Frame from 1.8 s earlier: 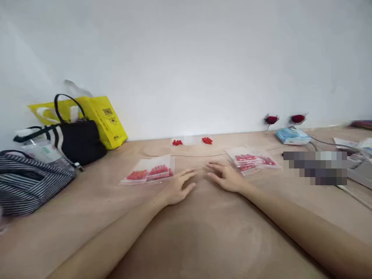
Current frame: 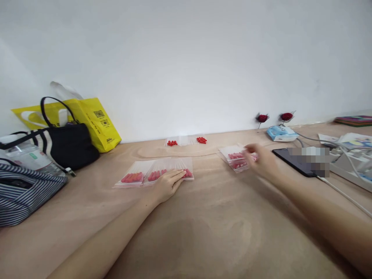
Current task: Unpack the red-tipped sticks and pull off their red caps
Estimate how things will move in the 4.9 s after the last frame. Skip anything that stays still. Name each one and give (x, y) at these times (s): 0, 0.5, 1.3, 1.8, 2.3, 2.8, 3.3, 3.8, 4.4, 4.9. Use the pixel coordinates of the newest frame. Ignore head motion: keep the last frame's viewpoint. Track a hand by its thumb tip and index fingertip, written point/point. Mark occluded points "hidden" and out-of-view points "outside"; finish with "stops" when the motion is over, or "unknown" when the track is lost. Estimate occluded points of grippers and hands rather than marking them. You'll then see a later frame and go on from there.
clear zip bag of red-tipped sticks: (184, 168) (182, 165) (188, 168) (191, 166) (190, 168) (189, 167) (187, 167) (188, 167) (189, 171) (200, 179)
left hand: (182, 180)/(188, 174) (180, 175)/(182, 173) (186, 177)/(192, 175) (183, 171)/(180, 169) (187, 173)/(180, 167) (190, 171)/(181, 167) (193, 176)/(182, 163) (193, 177)/(180, 162) (194, 181)/(182, 163) (191, 187)/(195, 172)
right hand: (246, 153)/(245, 149) (291, 150)/(289, 157) (200, 182)/(197, 169) (197, 175)/(196, 178) (190, 188)/(191, 179) (192, 174)/(192, 179) (193, 174)/(193, 178) (193, 174)/(194, 176) (199, 173)/(195, 175) (205, 168)/(205, 166)

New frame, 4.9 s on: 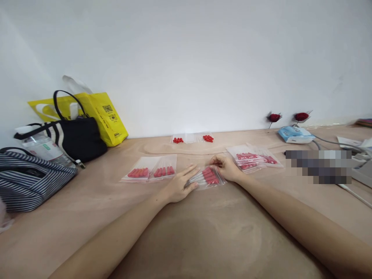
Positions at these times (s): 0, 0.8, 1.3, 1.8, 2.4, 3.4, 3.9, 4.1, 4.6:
clear zip bag of red-tipped sticks: (208, 177) (203, 179) (202, 179) (198, 178) stops
bunch of red-tipped sticks: hidden hidden hidden (215, 169) (223, 159) (223, 164) stops
left hand: (198, 185)/(202, 170) (191, 185)/(196, 176) (190, 185)/(194, 175) (185, 185)/(189, 176) stops
right hand: (212, 167)/(212, 165) (209, 188)/(206, 177) (208, 186)/(208, 178) (215, 173)/(215, 169) (228, 164)/(219, 163) (222, 169)/(218, 168) (201, 189)/(197, 177) (203, 186)/(202, 182) (214, 185)/(210, 181)

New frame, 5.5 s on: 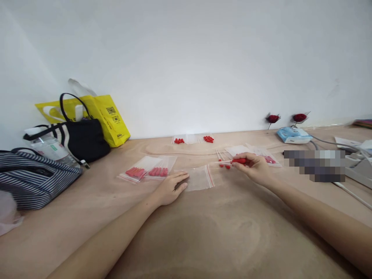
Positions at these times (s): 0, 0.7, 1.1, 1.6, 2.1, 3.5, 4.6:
clear zip bag of red-tipped sticks: (199, 178) (199, 178) (199, 179) (200, 179) (199, 178) (128, 170) (133, 170)
clear zip bag of red-tipped sticks: (160, 168) (160, 168) (160, 168) (160, 168) (160, 168) (160, 168) (187, 170)
bunch of red-tipped sticks: (235, 161) (216, 163) (214, 164) (215, 164) (216, 164) (213, 161) (213, 161)
right hand: (234, 164)/(232, 161) (212, 166)/(214, 165) (216, 170)/(216, 165) (215, 169)/(213, 164) (214, 165)/(214, 163) (221, 165)/(220, 165) (204, 178)/(202, 180)

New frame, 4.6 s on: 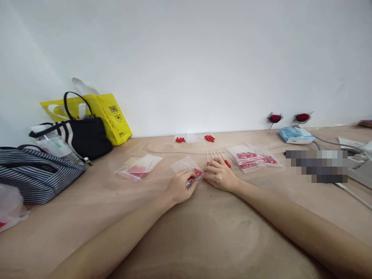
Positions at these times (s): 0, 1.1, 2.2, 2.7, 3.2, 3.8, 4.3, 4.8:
clear zip bag of red-tipped sticks: (187, 169) (188, 166) (194, 171) (192, 177) stops
left hand: (197, 182)/(198, 180) (196, 177)/(199, 180) (189, 172)/(192, 165) (187, 184)/(190, 179) (188, 181)/(186, 176) stops
right hand: (204, 177)/(203, 178) (199, 179)/(198, 181) (203, 182)/(201, 184) (205, 180)/(201, 171) (202, 186)/(197, 177) (201, 185)/(199, 180) (199, 180)/(198, 177) (219, 168)/(219, 165)

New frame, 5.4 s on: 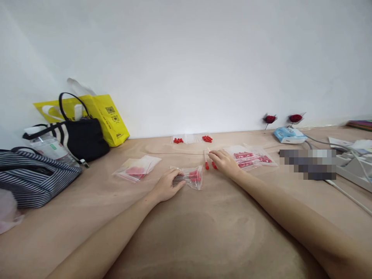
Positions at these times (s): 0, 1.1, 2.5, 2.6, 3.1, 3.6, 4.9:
clear zip bag of red-tipped sticks: (189, 177) (187, 178) (188, 177) (188, 177) (187, 176) (182, 178) (120, 173)
bunch of red-tipped sticks: hidden hidden (212, 174) (219, 166) (225, 157) (222, 161) (222, 162)
right hand: (214, 158)/(208, 158) (199, 180)/(200, 176) (212, 176)/(213, 172) (219, 169)/(219, 166) (223, 158)/(220, 156) (219, 164)/(218, 159) (222, 165)/(220, 165)

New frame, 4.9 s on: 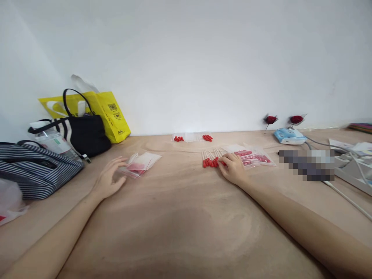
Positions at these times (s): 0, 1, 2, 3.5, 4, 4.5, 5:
clear zip bag of red-tipped sticks: (135, 165) (150, 174) (127, 186) (125, 190) stops
clear zip bag of red-tipped sticks: (141, 164) (179, 165) (182, 170) (188, 167) (188, 167) (187, 166) (191, 171)
left hand: (126, 174)/(130, 166) (189, 173)/(190, 173) (131, 185)/(133, 182) (197, 175)/(195, 178) (198, 177)/(199, 178) (196, 178)/(198, 180) (184, 168)/(184, 169)
right hand: (220, 164)/(218, 163) (216, 170)/(213, 169) (209, 177)/(207, 177) (202, 172)/(202, 174) (203, 177)/(203, 180) (201, 176)/(199, 179) (199, 182)/(199, 184)

